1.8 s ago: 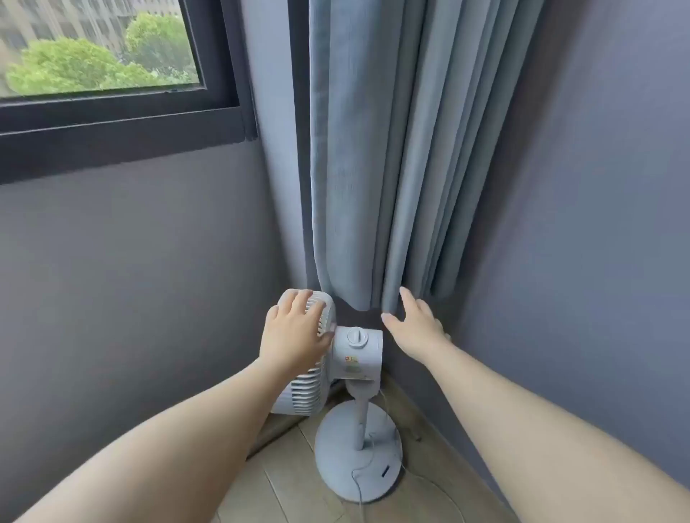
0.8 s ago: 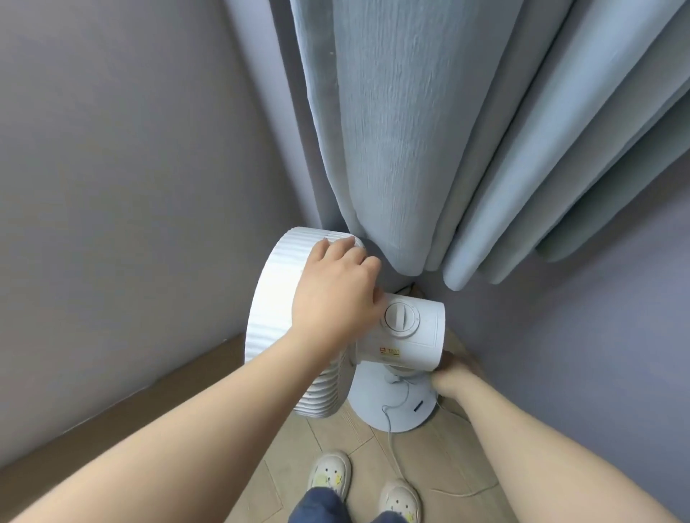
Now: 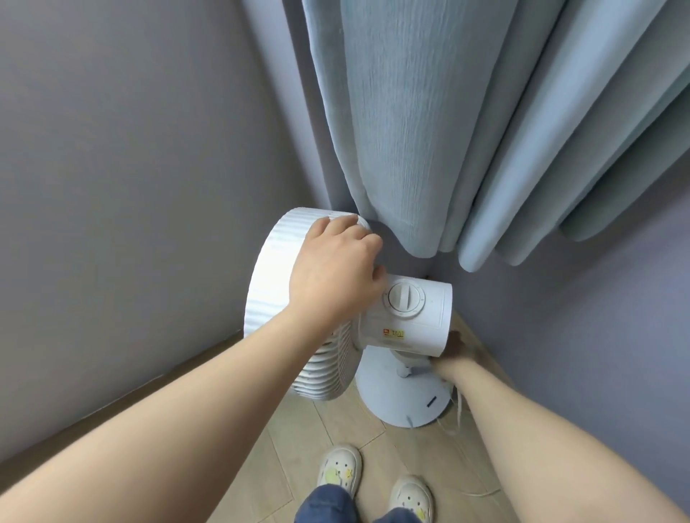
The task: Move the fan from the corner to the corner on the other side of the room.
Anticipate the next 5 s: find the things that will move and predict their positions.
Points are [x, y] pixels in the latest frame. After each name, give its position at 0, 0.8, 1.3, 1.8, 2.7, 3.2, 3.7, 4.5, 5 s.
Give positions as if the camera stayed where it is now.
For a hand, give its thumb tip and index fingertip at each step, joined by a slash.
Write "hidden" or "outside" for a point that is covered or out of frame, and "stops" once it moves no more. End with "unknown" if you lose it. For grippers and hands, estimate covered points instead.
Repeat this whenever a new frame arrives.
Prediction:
white pedestal fan: [363, 324] [361, 341] [365, 350] [412, 432] hidden hidden hidden hidden hidden
white power cord: [459, 415] [508, 463] [434, 463] outside hidden hidden hidden hidden hidden
left hand: [373, 271]/[365, 270] [345, 262]/[278, 214] [331, 261]/[304, 254] [408, 335]/[380, 295] unknown
right hand: [432, 353]/[446, 344] [429, 312]/[433, 316] [442, 313]/[459, 337] [517, 431]/[521, 434] unknown

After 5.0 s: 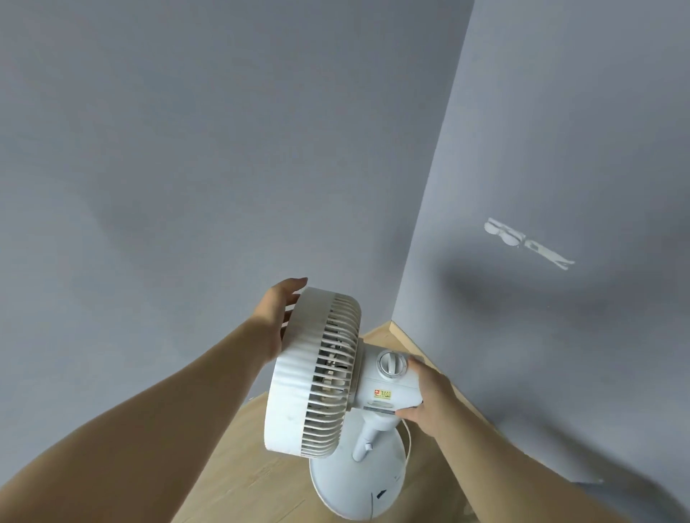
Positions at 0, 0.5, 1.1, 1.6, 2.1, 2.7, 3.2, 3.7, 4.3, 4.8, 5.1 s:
white pedestal fan: [354, 394] [405, 316] [412, 279] [404, 276] [399, 278] [405, 273] [408, 268] [394, 285] [382, 286] [387, 288] [400, 280]
white power cord: [410, 444] [446, 341] [398, 321] [394, 333] [388, 327] [394, 314] [430, 296] [425, 283] [406, 314] [452, 307] [472, 280]
left hand: [308, 284]/[316, 301] [373, 236]/[380, 246] [383, 219]/[379, 227] [375, 231]/[379, 235] [363, 231]/[353, 240] [368, 226]/[357, 234] [407, 218]/[399, 216] [418, 240]/[413, 245] [405, 243]/[407, 249] [409, 243]/[409, 251] [419, 232]/[417, 237]
right hand: [398, 359]/[399, 366] [438, 292]/[435, 302] [430, 257]/[426, 263] [415, 247]/[413, 256] [408, 243]/[407, 253] [417, 240]/[416, 249] [425, 237]/[424, 244] [434, 266]/[430, 267] [414, 300]/[410, 307] [425, 283]/[429, 285] [443, 251]/[444, 248]

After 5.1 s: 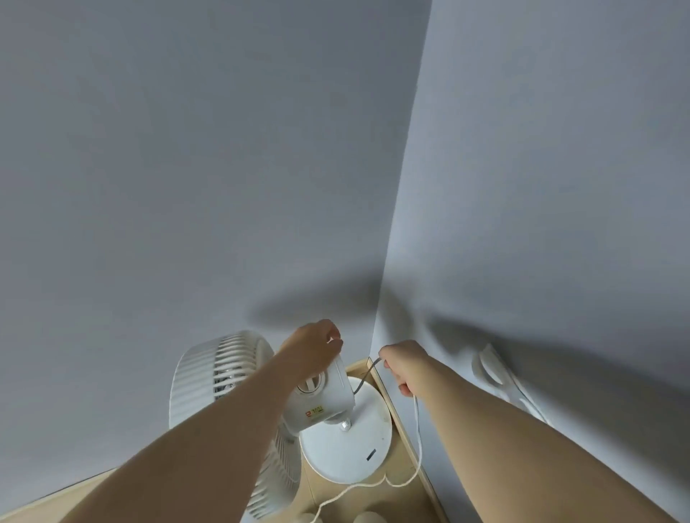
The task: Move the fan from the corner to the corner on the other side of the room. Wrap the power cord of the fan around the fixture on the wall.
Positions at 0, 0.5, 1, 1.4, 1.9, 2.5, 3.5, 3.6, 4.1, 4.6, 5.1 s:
white pedestal fan: [291, 415] [338, 415] stops
white power cord: [418, 458] [423, 337] [576, 398] [644, 522] outside [582, 475] [585, 454] [583, 457] [557, 452] [560, 440] [510, 395]
left hand: [337, 336]/[339, 335] [369, 313]/[375, 311] [444, 356]/[451, 349] [496, 396]/[502, 385] [501, 401]/[521, 398] [503, 391]/[513, 395] [499, 405]/[514, 396] [499, 408]/[513, 402] [489, 431]/[516, 407] [487, 373]/[506, 366] [506, 395]/[500, 395]
right hand: [389, 363]/[388, 366] [435, 342]/[440, 351] [571, 381]/[601, 430] [639, 503]/outside outside [602, 522]/[577, 521] [622, 458]/[600, 487] [608, 471]/[591, 475] [592, 495]/[558, 466] [555, 446]/[557, 451] [535, 398]/[521, 390]

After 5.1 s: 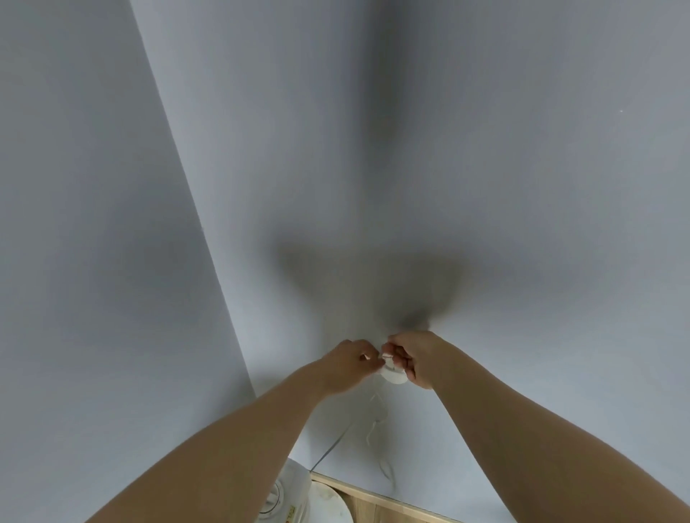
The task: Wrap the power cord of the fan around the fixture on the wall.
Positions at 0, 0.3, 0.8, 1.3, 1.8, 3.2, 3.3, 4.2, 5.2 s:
white power cord: [381, 356] [375, 341] [380, 359] [382, 363] [380, 363] [376, 378] [379, 374] [388, 367] [385, 345]
left hand: [379, 356]/[377, 362] [346, 326]/[346, 334] [353, 327]/[324, 327] [350, 344]/[318, 341] [340, 352]/[320, 372] [361, 380]/[375, 377] [365, 378]/[381, 372] [367, 369]/[359, 361] [381, 336]/[382, 332]
right hand: [390, 347]/[382, 348] [395, 360]/[391, 365] [399, 379]/[389, 378] [388, 379]/[387, 380] [391, 379]/[384, 376] [394, 380]/[391, 367] [414, 377]/[409, 366] [444, 365]/[439, 373] [391, 330]/[386, 336]

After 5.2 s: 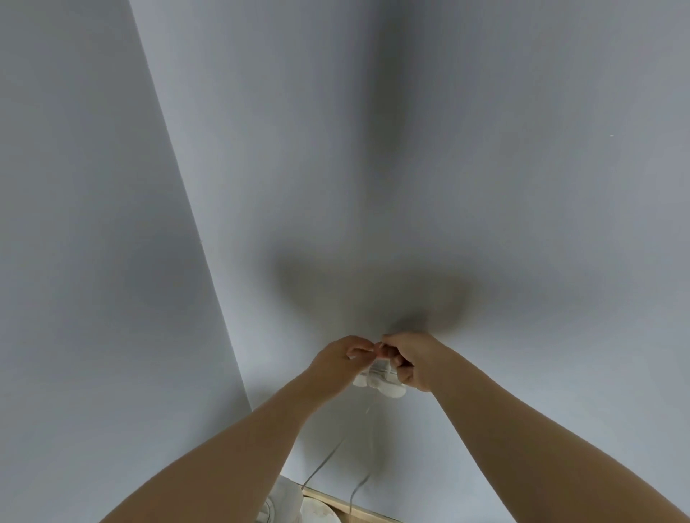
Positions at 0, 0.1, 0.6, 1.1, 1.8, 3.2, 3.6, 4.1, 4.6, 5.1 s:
white power cord: [378, 361] [378, 361] [379, 366] [368, 361] [369, 373] [377, 399] [394, 398] [402, 376] [392, 371] [372, 374]
left hand: [374, 352]/[376, 348] [372, 358]/[372, 347] [367, 348]/[365, 342] [325, 345]/[337, 338] [342, 370]/[341, 365] [342, 370]/[380, 401] [346, 364]/[372, 388] [358, 368]/[362, 389] [343, 349]/[348, 350] [369, 369]/[370, 376]
right hand: [385, 346]/[379, 352] [381, 347]/[376, 354] [376, 345]/[374, 349] [379, 373]/[376, 375] [378, 373]/[377, 375] [389, 421]/[380, 428] [431, 415]/[436, 428] [434, 373]/[425, 386] [397, 354]/[391, 359] [376, 361]/[377, 361]

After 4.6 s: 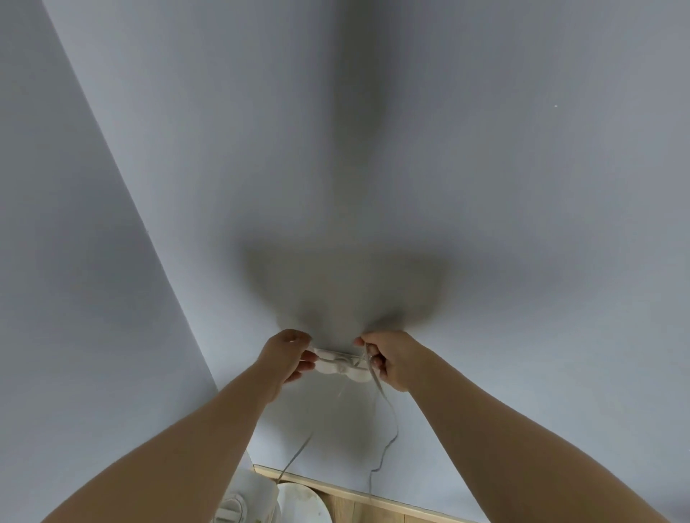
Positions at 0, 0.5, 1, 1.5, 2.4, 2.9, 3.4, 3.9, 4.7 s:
white power cord: [358, 358] [338, 362] [341, 351] [334, 364] [340, 368] [340, 378] [350, 384] [362, 386] [371, 361]
left hand: [309, 339]/[314, 339] [335, 358]/[336, 365] [288, 318]/[305, 325] [292, 365]/[291, 361] [314, 346]/[310, 361] [328, 357]/[338, 387] [327, 358]/[344, 371] [326, 351]/[335, 373] [317, 365]/[316, 368]
right hand: [363, 341]/[356, 346] [342, 349]/[343, 349] [342, 367]/[343, 375] [345, 375]/[350, 375] [348, 374]/[352, 375] [364, 384]/[360, 384] [369, 394]/[361, 400] [392, 395]/[409, 429] [396, 343]/[397, 355]

